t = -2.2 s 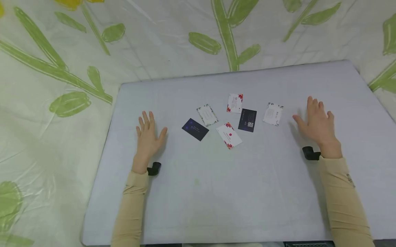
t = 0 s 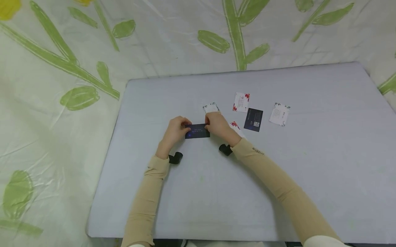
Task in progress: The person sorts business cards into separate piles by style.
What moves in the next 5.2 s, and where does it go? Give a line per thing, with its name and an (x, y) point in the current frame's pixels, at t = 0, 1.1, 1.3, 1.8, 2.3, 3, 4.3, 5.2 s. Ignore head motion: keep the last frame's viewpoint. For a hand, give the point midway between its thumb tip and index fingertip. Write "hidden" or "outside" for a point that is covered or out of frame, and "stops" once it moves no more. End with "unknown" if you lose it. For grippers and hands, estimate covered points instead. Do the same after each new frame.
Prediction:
dark business card with QR code: (254, 119) (255, 120) (256, 118) (256, 119) (258, 117) (206, 121) (198, 132) (196, 132)
left hand: (188, 126) (247, 125) (251, 125) (249, 124) (249, 117) (194, 116) (187, 129) (231, 126)
right hand: (203, 126) (254, 111) (253, 113) (253, 114) (258, 110) (213, 117) (203, 128) (238, 140)

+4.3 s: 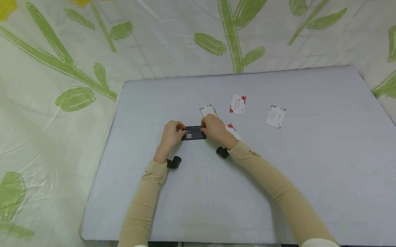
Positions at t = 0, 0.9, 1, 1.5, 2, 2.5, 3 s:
left hand: (183, 130) (227, 128) (229, 129) (224, 128) (218, 127) (218, 129) (232, 111)
right hand: (199, 129) (234, 142) (234, 142) (237, 131) (234, 128) (234, 129) (240, 96)

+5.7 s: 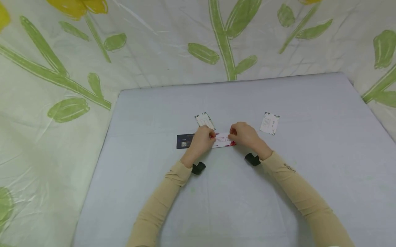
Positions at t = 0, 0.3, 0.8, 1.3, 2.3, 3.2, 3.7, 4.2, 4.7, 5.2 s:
white card with green leaf border: (204, 121) (204, 121) (202, 124) (203, 124) (247, 133) (250, 140) (263, 147) stops
white card with leafy corners: (269, 123) (269, 123) (269, 123) (269, 123) (269, 123) (269, 123) (272, 124) (275, 124) (277, 122) (283, 116)
left hand: (212, 138) (201, 120) (199, 116) (199, 117) (238, 128) (242, 135) (256, 129) (267, 127) (267, 126) (271, 112)
right hand: (228, 136) (220, 127) (203, 126) (206, 127) (256, 126) (258, 135) (272, 114) (270, 119) (269, 118) (283, 109)

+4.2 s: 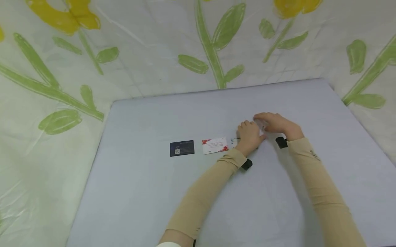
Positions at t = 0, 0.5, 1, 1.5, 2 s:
white card with leafy corners: (261, 126) (262, 125) (267, 119) (249, 134) (245, 142)
left hand: (256, 130) (256, 130) (259, 117) (239, 130) (234, 138)
right hand: (259, 123) (258, 122) (270, 113) (253, 129) (250, 137)

